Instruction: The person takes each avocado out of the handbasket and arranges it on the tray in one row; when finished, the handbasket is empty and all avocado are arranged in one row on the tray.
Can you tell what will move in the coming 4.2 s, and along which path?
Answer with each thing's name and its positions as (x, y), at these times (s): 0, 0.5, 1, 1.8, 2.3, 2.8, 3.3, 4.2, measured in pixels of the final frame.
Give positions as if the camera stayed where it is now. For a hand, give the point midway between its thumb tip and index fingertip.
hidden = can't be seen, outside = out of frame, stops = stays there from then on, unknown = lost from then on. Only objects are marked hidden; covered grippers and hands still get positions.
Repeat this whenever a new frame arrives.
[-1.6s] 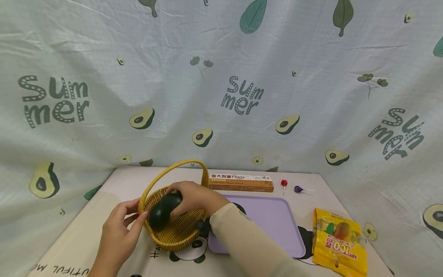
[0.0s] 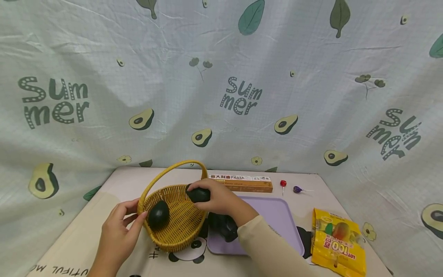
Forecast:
dark green avocado: (199, 195) (212, 196) (220, 200) (228, 199) (231, 200) (237, 202) (246, 201) (255, 210)
right hand: (188, 198) (201, 195) (209, 200) (218, 198) (222, 201) (227, 202) (236, 201) (248, 208)

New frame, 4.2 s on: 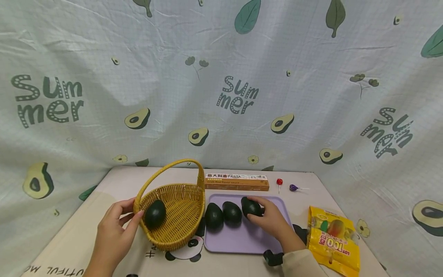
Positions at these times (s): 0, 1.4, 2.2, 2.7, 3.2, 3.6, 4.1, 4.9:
right hand: (244, 207) (244, 210) (244, 200) (236, 192) (220, 188) (210, 188) (196, 191) (180, 191)

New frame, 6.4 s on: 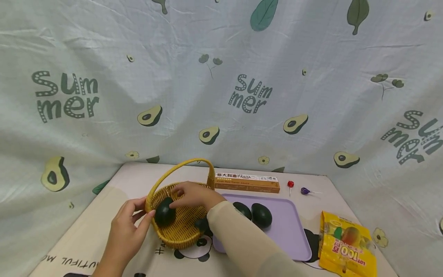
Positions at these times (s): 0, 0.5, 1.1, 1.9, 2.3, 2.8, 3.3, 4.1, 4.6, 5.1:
dark green avocado: (165, 212) (165, 212) (165, 211) (173, 206) (176, 197) (185, 193) (192, 193) (208, 202) (217, 204) (225, 201)
right hand: (167, 200) (156, 206) (157, 216) (165, 211) (168, 195) (176, 197) (182, 198) (196, 205) (205, 205) (214, 203)

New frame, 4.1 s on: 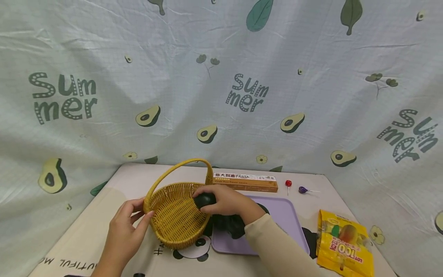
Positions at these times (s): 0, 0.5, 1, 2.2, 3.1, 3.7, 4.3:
dark green avocado: (205, 201) (214, 203) (222, 200) (255, 198) (273, 202) (279, 209) (280, 217)
right hand: (193, 204) (202, 205) (212, 202) (246, 199) (265, 201) (272, 207) (272, 215)

